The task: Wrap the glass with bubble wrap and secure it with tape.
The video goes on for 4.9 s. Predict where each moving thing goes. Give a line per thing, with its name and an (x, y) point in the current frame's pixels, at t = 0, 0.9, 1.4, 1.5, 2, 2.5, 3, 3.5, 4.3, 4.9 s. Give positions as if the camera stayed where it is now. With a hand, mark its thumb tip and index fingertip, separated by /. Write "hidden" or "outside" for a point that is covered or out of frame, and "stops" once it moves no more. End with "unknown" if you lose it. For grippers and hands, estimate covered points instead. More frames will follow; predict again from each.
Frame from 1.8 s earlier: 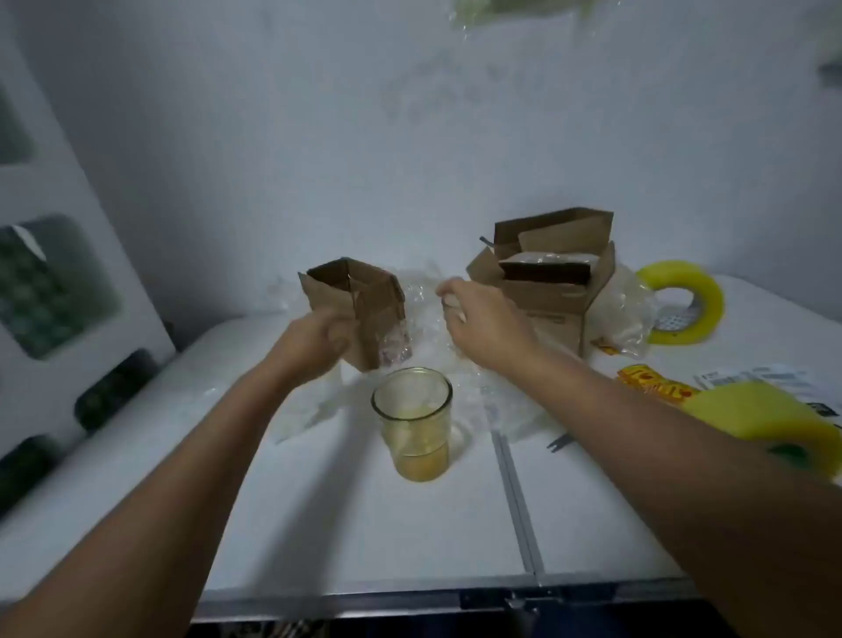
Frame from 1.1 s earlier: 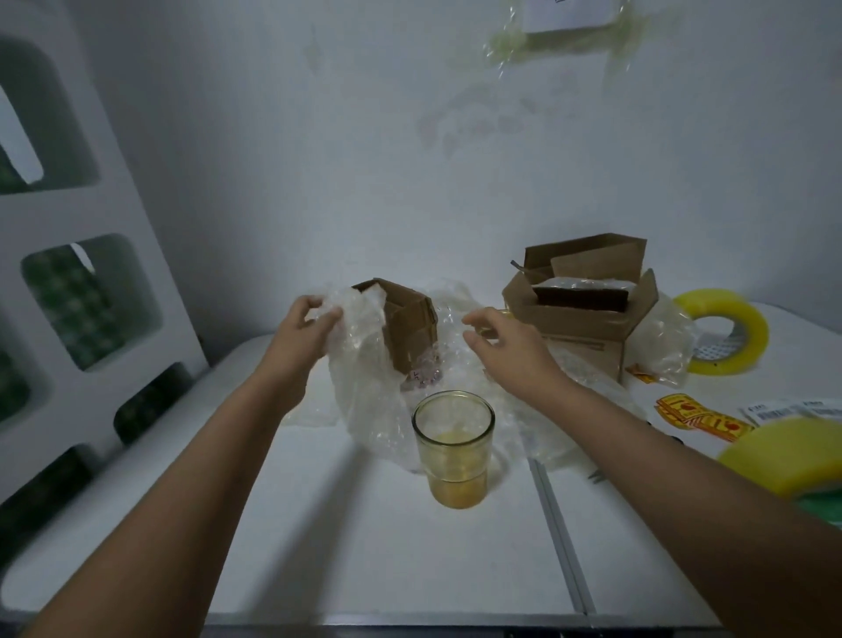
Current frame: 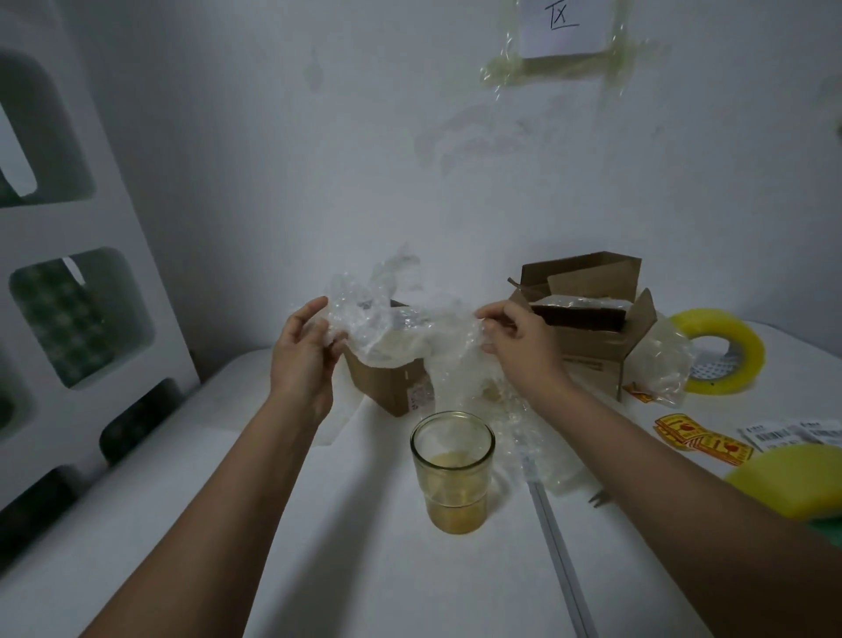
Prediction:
amber drinking glass: (454, 472) (454, 472) (454, 472) (454, 472) (452, 473) (518, 334) (503, 376) (475, 422) (476, 448) (483, 457)
yellowish bubble wrap pouch: (489, 388) (538, 304) (519, 284) (507, 274) (419, 318) (423, 353) (491, 382) (494, 429) (482, 433) (488, 440)
clear bubble wrap sheet: (378, 316) (395, 331) (361, 463) stops
left hand: (325, 321)/(327, 301) (384, 371)/(387, 364) (500, 331)/(456, 279) (505, 350)/(441, 274) (404, 369)/(345, 301) (393, 413)/(339, 347) (479, 453)/(428, 365) (466, 365)/(496, 371) (457, 377)/(480, 377) (465, 383)/(466, 381)
right hand: (489, 318)/(476, 314) (638, 249)/(630, 234) (583, 293)/(567, 276) (560, 283)/(545, 270) (424, 470)/(437, 396) (541, 285)/(563, 282) (506, 319)/(531, 311) (475, 362)/(486, 349) (519, 397)/(487, 403) (510, 394)/(487, 398)

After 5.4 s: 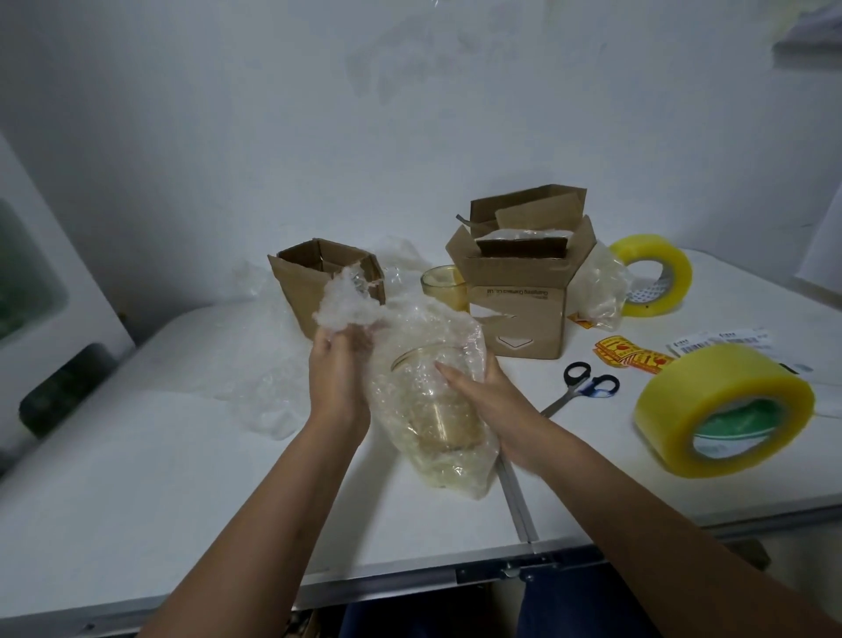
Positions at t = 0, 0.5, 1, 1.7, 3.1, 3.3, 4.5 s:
amber drinking glass: (437, 399) (451, 401) (459, 398) (470, 406) (480, 408) (490, 403) (519, 405)
yellowish bubble wrap pouch: (428, 384) (450, 375) (458, 375) (468, 390) (480, 404) (490, 400) (523, 401)
yellow tape roll with green core: (724, 410) (724, 410) (724, 410) (724, 410) (724, 410) (724, 410) (686, 324)
left hand: (362, 339)/(366, 327) (417, 385)/(450, 348) (419, 391)/(451, 350) (435, 356)/(442, 337) (468, 389)/(451, 367) (470, 384)/(457, 355) (510, 384)/(548, 390)
right hand: (432, 362)/(453, 333) (435, 350)/(469, 329) (451, 358)/(460, 334) (459, 370)/(463, 335) (474, 378)/(457, 346) (473, 368)/(462, 346) (611, 240)/(624, 266)

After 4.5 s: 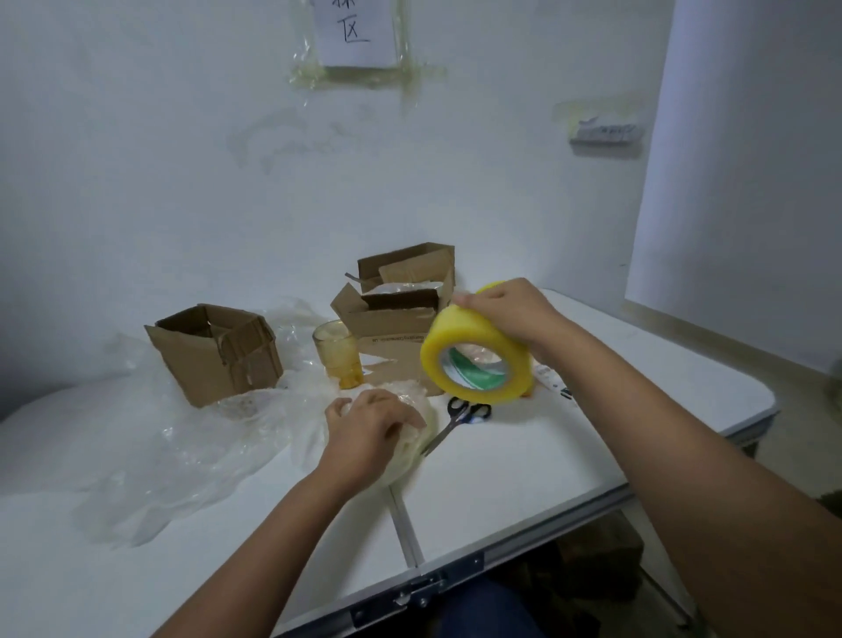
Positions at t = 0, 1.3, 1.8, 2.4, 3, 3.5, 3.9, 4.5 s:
amber drinking glass: (395, 438) (376, 453) (376, 453) (376, 453) (379, 440) (380, 444) (386, 443) (380, 454)
yellowish bubble wrap pouch: (399, 434) (376, 455) (376, 455) (376, 455) (380, 440) (380, 441) (386, 438) (380, 454)
yellow tape roll with green core: (478, 353) (451, 417) (444, 449) (456, 448) (474, 440) (457, 441) (459, 434) (456, 441)
left hand: (392, 421)/(424, 421) (393, 384)/(402, 396) (385, 381)/(401, 399) (391, 374)/(407, 383) (379, 417)/(369, 410) (389, 422)/(370, 387) (395, 434)/(392, 417) (368, 385)/(373, 396)
right hand: (449, 291)/(464, 310) (443, 350)/(442, 357) (404, 382)/(412, 403) (418, 384)/(420, 385) (433, 378)/(435, 382) (420, 375)/(422, 382) (415, 374)/(413, 380) (405, 377)/(410, 379)

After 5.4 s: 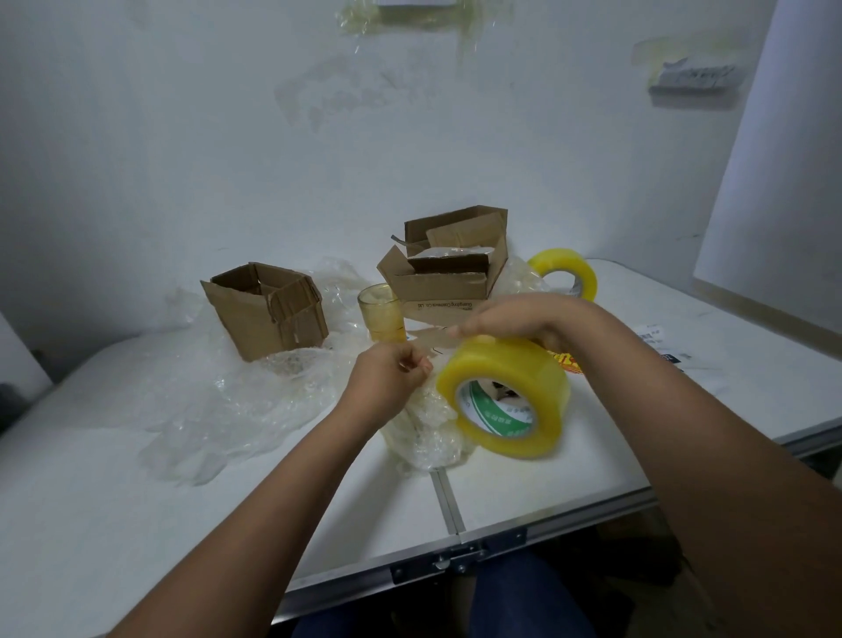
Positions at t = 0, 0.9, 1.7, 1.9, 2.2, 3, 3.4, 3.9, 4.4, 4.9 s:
amber drinking glass: (426, 424) (425, 416) (395, 394) (391, 391) (395, 396) (383, 389) (378, 386) (368, 378) (390, 352) (364, 264)
yellowish bubble wrap pouch: (426, 425) (427, 417) (395, 396) (391, 395) (395, 396) (385, 392) (378, 387) (366, 378) (391, 350) (364, 261)
yellow tape roll with green core: (503, 396) (459, 351) (458, 366) (458, 384) (462, 395) (420, 329) (420, 339) (432, 406) (434, 415) (429, 407)
left hand: (428, 362)/(424, 373) (452, 436)/(411, 360) (399, 369)/(382, 344) (398, 365)/(395, 344) (412, 413)/(403, 353) (391, 375)/(371, 340) (378, 365)/(364, 342) (361, 331)/(373, 348) (395, 356)/(377, 328) (365, 275)/(341, 237)
right hand: (447, 330)/(467, 325) (434, 277)/(442, 290) (438, 291)/(441, 313) (443, 318)/(440, 342) (438, 328)/(440, 346) (417, 283)/(412, 304) (410, 282)/(415, 309) (399, 357)/(402, 362) (412, 363)/(408, 383) (409, 351)/(406, 379)

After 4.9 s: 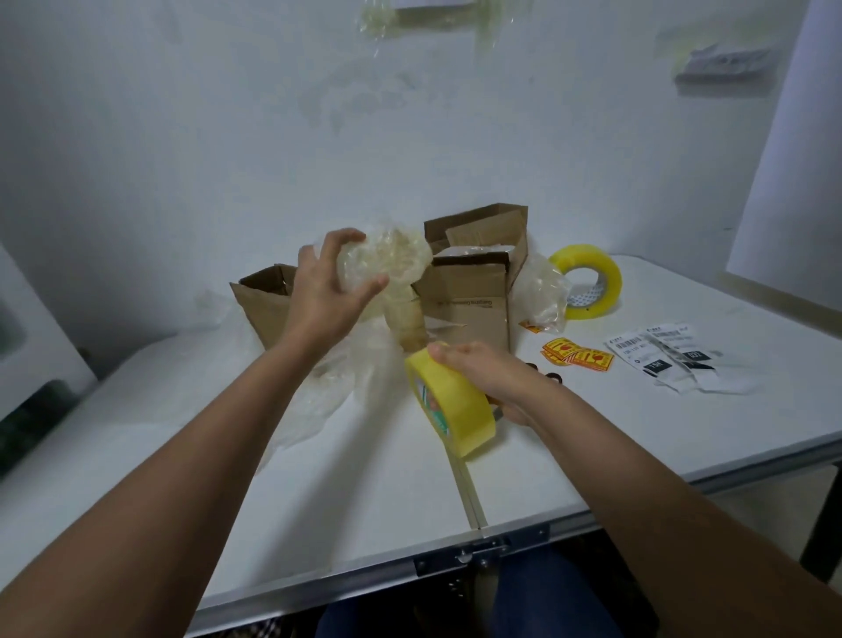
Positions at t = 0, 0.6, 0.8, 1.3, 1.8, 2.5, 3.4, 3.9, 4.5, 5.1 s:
amber drinking glass: (385, 263) (415, 232) (412, 234) (409, 238) (406, 242) (407, 237) (343, 250) (352, 395) (367, 400) (367, 400)
yellowish bubble wrap pouch: (385, 260) (415, 228) (412, 231) (409, 234) (406, 240) (407, 232) (343, 249) (352, 394) (366, 396) (366, 396)
yellow tape roll with green core: (450, 401) (420, 378) stops
black-handled scissors: (542, 376) (542, 376) (512, 384) (532, 383) (505, 293) (471, 301) (471, 307) (456, 321) (459, 324) (508, 374)
left hand: (386, 274)/(363, 238) (414, 254)/(398, 204) (410, 256)/(395, 207) (406, 259)/(390, 207) (403, 258)/(388, 206) (405, 255)/(391, 203) (347, 232)/(316, 216) (359, 363)/(347, 354) (382, 307)/(376, 299) (427, 319)/(419, 325)
right hand: (430, 348)/(427, 376) (523, 357)/(506, 356) (536, 384)/(508, 370) (545, 393)/(541, 376) (475, 323)/(478, 322) (465, 320)/(461, 315) (478, 322)/(461, 314) (454, 334)/(451, 324) (459, 330)/(451, 322) (508, 390)/(519, 383)

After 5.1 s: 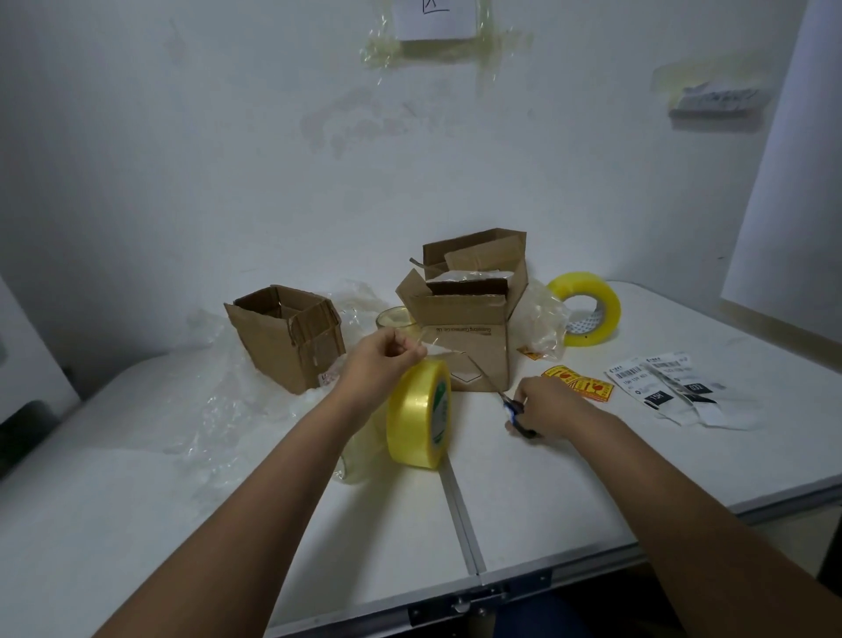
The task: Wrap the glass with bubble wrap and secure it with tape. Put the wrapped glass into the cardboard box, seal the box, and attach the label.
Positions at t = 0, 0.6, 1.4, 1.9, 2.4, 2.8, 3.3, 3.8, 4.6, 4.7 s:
amber drinking glass: (364, 450) (364, 450) (364, 450) (364, 450) (381, 447) (406, 430) (399, 360) (367, 292) (456, 220) (462, 225)
yellowish bubble wrap pouch: (364, 447) (364, 447) (364, 447) (364, 447) (388, 442) (406, 430) (394, 357) (360, 286) (453, 211) (458, 216)
yellow tape roll with green core: (420, 413) (524, 379) (598, 377) (561, 362) (562, 373) (526, 372) stops
black-handled scissors: (508, 405) (502, 433) stops
small open cardboard box: (287, 337) (287, 337) (287, 337) (287, 337) (287, 337) (287, 337) (287, 337) (275, 324) (263, 313) (271, 315)
left hand: (426, 347)/(417, 353) (469, 330)/(468, 336) (516, 390)/(516, 400) (510, 400)/(482, 387) (412, 392)/(398, 371) (406, 467)/(412, 379) (323, 315)/(308, 282) (276, 327)/(286, 325) (322, 334)/(338, 301) (317, 340)/(336, 312)
right hand: (507, 421)/(518, 413) (538, 360)/(511, 365) (542, 332)/(570, 350) (516, 325)/(529, 322) (508, 325)/(494, 319) (403, 389)/(410, 375) (404, 332)/(426, 328) (384, 270)/(377, 278) (496, 206)/(472, 221) (502, 211)/(478, 225)

